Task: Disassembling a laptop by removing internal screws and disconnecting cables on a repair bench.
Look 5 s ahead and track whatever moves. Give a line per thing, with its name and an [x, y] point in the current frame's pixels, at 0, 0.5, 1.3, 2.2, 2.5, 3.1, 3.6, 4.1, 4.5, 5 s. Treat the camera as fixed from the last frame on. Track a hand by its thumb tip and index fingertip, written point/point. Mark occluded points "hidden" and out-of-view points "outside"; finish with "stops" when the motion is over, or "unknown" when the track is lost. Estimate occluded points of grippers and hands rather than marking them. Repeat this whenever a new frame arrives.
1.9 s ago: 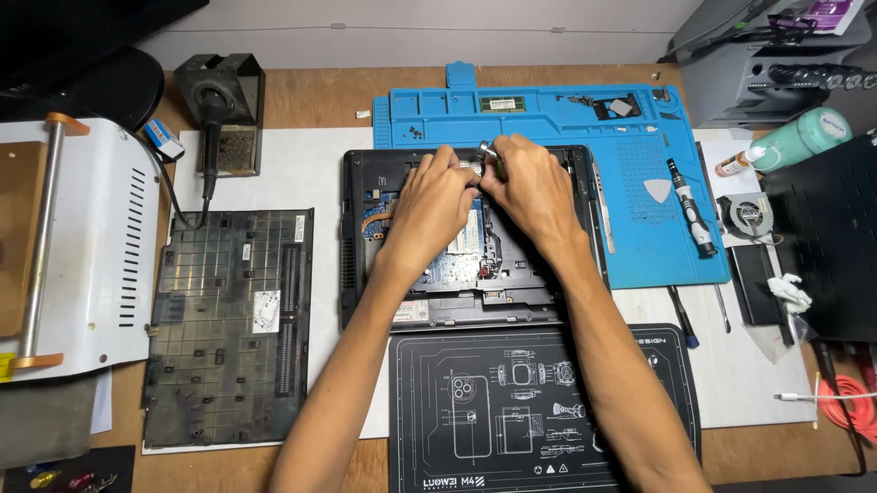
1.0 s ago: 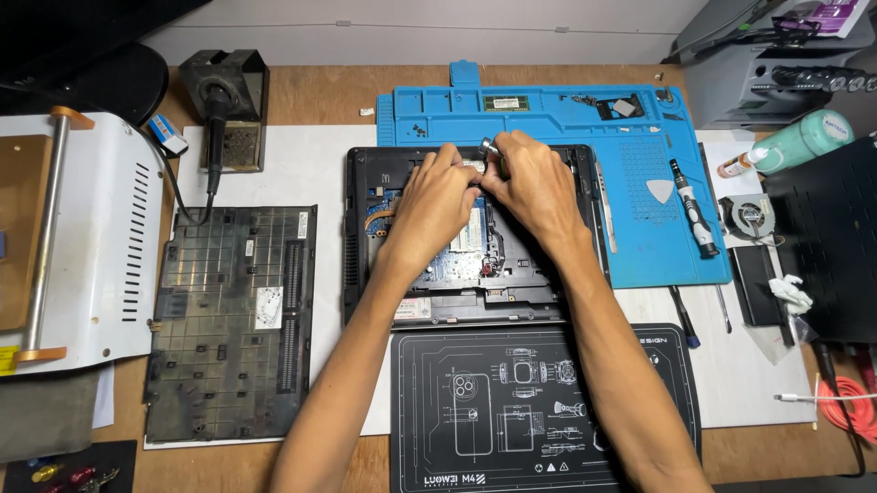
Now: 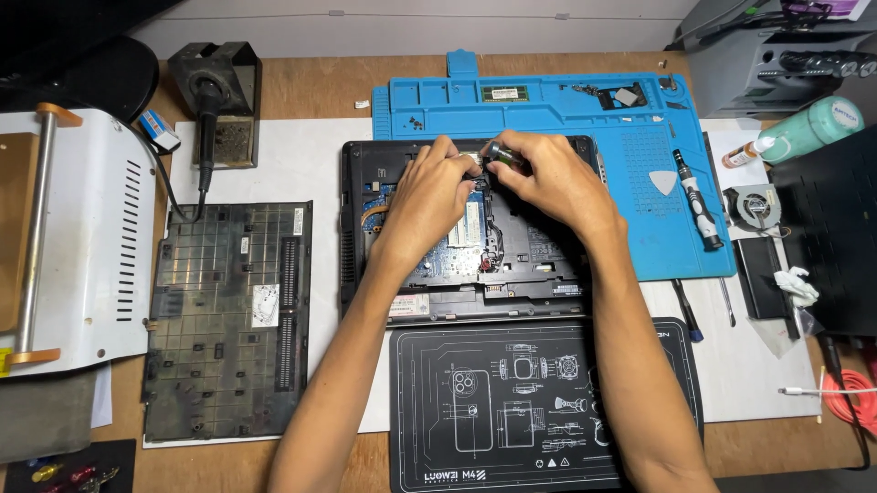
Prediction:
black and silver precision screwdriver: [506, 153] [504, 156] [482, 158] [522, 148] [516, 156] [537, 148] [543, 164] stops
left hand: [470, 187]/[477, 179] [460, 181]/[475, 168] [457, 178]/[464, 167] [461, 179]/[480, 166] [475, 187]/[483, 179] [484, 179]/[481, 186] [482, 181]/[484, 186] [482, 179]/[487, 181] [484, 178]/[491, 177] [488, 173]/[490, 174]
right hand: [497, 167]/[497, 165] [501, 179]/[505, 177] [481, 181]/[480, 173] [505, 173]/[515, 178] [503, 177]/[515, 181] [520, 162]/[528, 169] [536, 176]/[534, 188] [533, 179]/[523, 186] stops

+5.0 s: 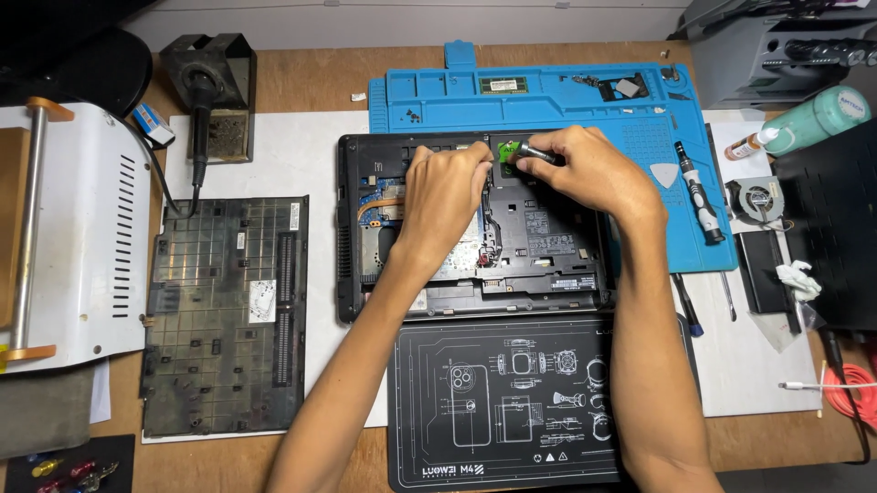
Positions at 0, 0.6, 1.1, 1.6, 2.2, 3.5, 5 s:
black and silver precision screwdriver: [541, 155] [509, 170] [516, 169] [508, 180] [512, 190] [518, 204] [520, 211]
right hand: [530, 171]/[522, 178] [487, 194]/[491, 194] [502, 192]/[509, 196] [493, 208]/[503, 211] [495, 224]/[505, 223] [500, 247]/[512, 241] [496, 252]/[512, 247]

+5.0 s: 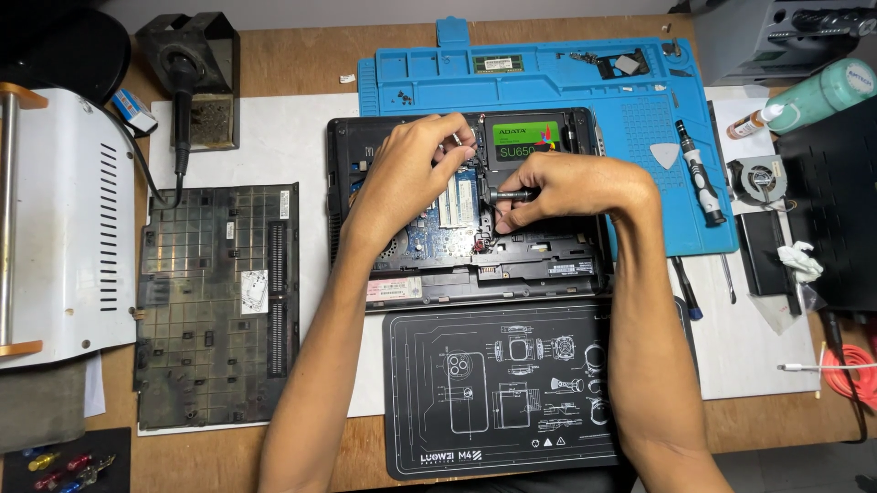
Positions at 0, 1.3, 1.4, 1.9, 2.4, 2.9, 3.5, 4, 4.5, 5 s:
black and silver precision screwdriver: [515, 194] [514, 128] [515, 128] [500, 131] [515, 128] [517, 126] [518, 128] [506, 136] stops
left hand: [467, 152]/[470, 154] [476, 145]/[481, 144] [456, 143]/[469, 146] [445, 146]/[460, 140] [451, 152]/[462, 145] [457, 153]/[462, 146] [462, 154]/[464, 156] [471, 149]/[470, 152] stops
right hand: [492, 237]/[508, 232] [487, 153]/[485, 151] [494, 151]/[493, 149] [493, 150]/[489, 150] [503, 145]/[498, 146] [501, 144]/[500, 147] [502, 147]/[499, 150] [494, 154]/[493, 156] [495, 157]/[498, 159] [502, 164]/[504, 157]

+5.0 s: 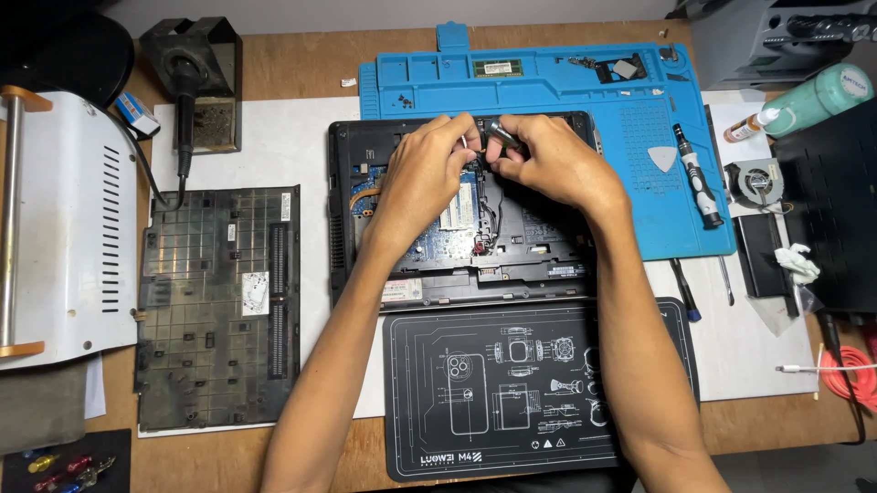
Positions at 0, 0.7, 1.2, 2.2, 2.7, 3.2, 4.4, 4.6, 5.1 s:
black and silver precision screwdriver: [507, 137] [503, 141] [502, 151] [510, 157] [503, 167] [505, 180] [512, 195] stops
right hand: [501, 167]/[504, 160] [498, 170]/[494, 167] [491, 182]/[496, 181] [496, 190]/[509, 187] [488, 199]/[500, 200] [486, 216]/[503, 214] [489, 237]/[505, 231] [491, 234]/[505, 232] [482, 241]/[514, 238]

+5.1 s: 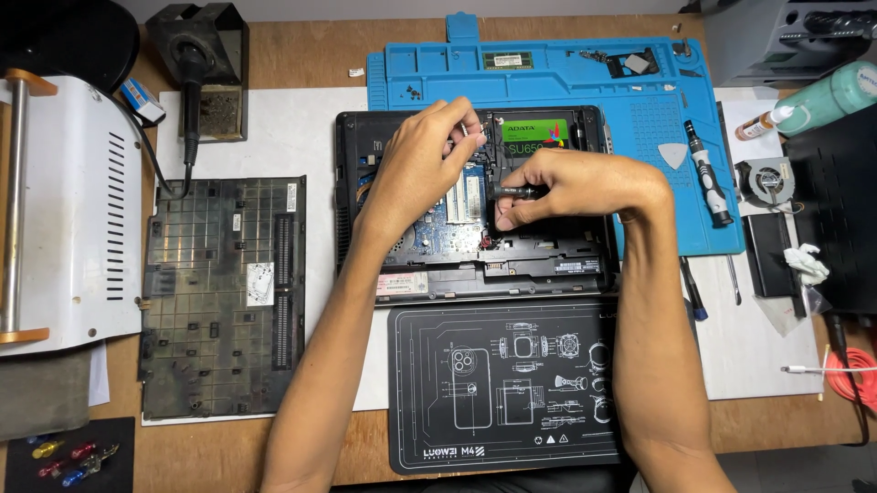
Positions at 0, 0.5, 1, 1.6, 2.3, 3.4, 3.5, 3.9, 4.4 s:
black and silver precision screwdriver: [519, 192] [522, 129] [518, 135] [518, 134] [520, 135] [516, 140] [519, 139] [513, 154] [517, 157]
left hand: [476, 142]/[476, 142] [457, 138]/[460, 135] [458, 154]/[463, 149] [463, 149]/[462, 156] [480, 153]/[486, 147] stops
right hand: [490, 234]/[523, 232] [499, 154]/[498, 150] [503, 157]/[499, 155] [503, 154]/[501, 154] [503, 156]/[505, 159] [508, 164]/[513, 168] [509, 165]/[515, 167] [503, 183]/[501, 182] [506, 189]/[522, 188]

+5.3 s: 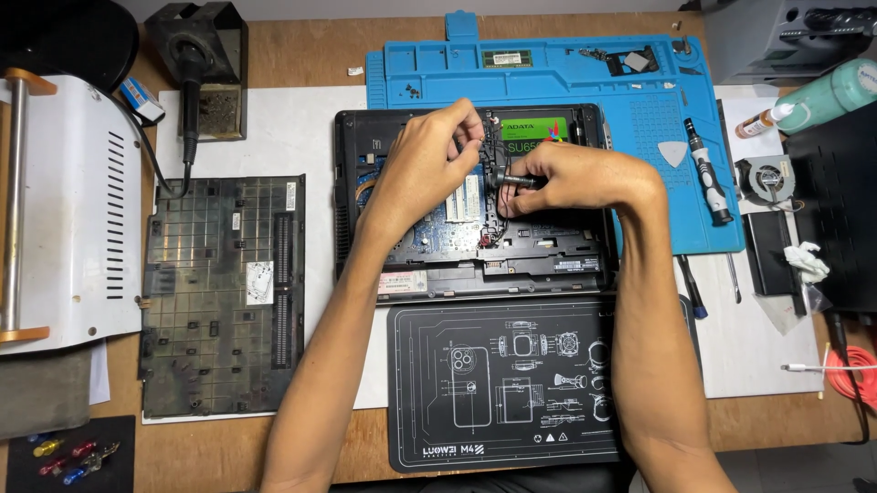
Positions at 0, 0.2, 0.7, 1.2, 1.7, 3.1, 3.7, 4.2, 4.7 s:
black and silver precision screwdriver: [518, 181] [518, 183] [521, 188] [554, 117] [526, 134] [518, 142] [510, 150] [504, 157] [525, 169]
left hand: [474, 149]/[476, 148] [473, 148]/[477, 149] [476, 149]/[478, 149] [473, 143]/[474, 144] [474, 146]/[480, 140] [467, 144]/[483, 134] [467, 138]/[482, 134] [472, 131]/[489, 130] [477, 114]/[472, 133]
right hand: [508, 212]/[522, 213] [511, 216]/[528, 214] [507, 224]/[532, 222] [517, 139]/[520, 139] [509, 160]/[508, 156] [474, 177]/[482, 159] [482, 185]/[497, 183] [472, 192]/[487, 188] [503, 189]/[523, 202]

